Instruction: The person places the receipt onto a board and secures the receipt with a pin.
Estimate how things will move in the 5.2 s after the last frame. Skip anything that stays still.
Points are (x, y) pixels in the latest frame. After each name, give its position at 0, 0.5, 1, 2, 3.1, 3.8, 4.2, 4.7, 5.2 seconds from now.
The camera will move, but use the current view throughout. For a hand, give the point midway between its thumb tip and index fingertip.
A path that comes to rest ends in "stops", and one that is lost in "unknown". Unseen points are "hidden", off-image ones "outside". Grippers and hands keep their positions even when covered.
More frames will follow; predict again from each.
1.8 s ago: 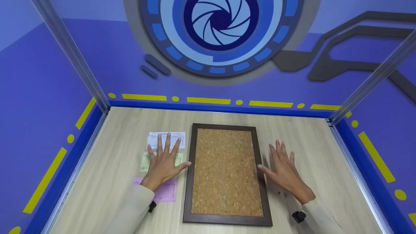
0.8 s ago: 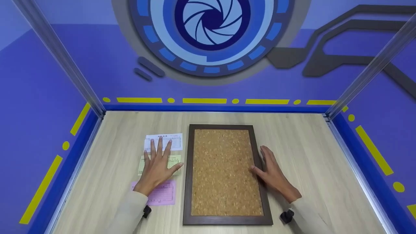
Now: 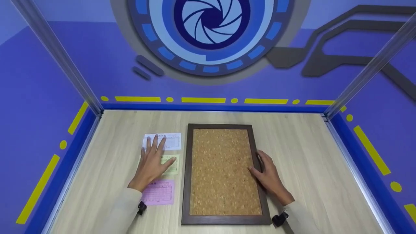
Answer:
left hand: (172, 150) (161, 147) (151, 145) (150, 142) (149, 139) stops

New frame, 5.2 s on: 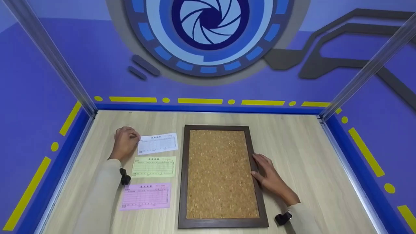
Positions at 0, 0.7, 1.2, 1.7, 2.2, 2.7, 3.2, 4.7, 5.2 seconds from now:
white paper receipt: (157, 144) (158, 143) (158, 142) (158, 141) (155, 139) (157, 137) (158, 137) (166, 138) (171, 139)
left hand: (142, 140) (143, 137) (144, 136) (142, 135) (140, 134) (141, 132) (142, 132) (149, 132) (155, 132)

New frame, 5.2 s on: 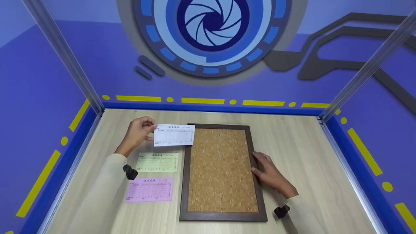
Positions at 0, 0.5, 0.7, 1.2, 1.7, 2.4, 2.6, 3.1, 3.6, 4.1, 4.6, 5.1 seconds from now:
white paper receipt: (174, 135) (178, 137) (180, 137) (180, 138) (183, 138) (199, 136) (202, 136) (205, 137) (208, 136) (211, 136) (213, 138) (214, 139)
left hand: (159, 128) (163, 130) (165, 130) (170, 131) (179, 131) (196, 129) (198, 128) (199, 128) (195, 127) (195, 129) (195, 130) (198, 131)
right hand: (255, 162) (252, 157) (249, 155) (239, 153) (229, 152) (218, 147) (217, 146) (217, 148) (225, 149) (230, 150) (233, 152) (235, 153)

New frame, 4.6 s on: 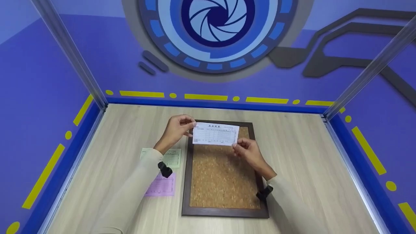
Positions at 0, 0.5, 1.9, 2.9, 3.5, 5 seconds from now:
white paper receipt: (216, 134) (217, 135) (222, 139) (223, 143) stops
left hand: (198, 126) (201, 127) (206, 133) (208, 136) stops
right hand: (236, 149) (238, 149) (242, 152) (244, 155) stops

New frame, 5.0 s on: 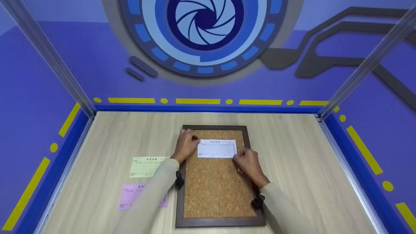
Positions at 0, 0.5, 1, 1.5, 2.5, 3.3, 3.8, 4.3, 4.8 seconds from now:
right hand: (239, 160) (240, 160) (246, 159) (260, 159) (271, 163) (273, 166) (273, 172) (276, 177) (276, 184)

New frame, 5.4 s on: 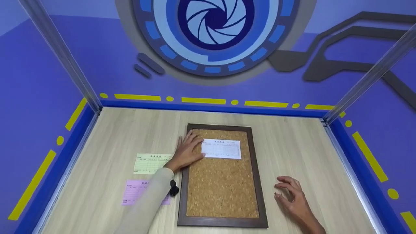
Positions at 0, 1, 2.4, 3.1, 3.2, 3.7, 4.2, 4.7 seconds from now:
small push pin: (275, 194) (275, 192) (274, 184) (272, 172) (271, 172) (269, 168) (266, 165) (260, 162)
right hand: (277, 192) (277, 194) (277, 184) (275, 177) (274, 177) (272, 173) (268, 168) (262, 165)

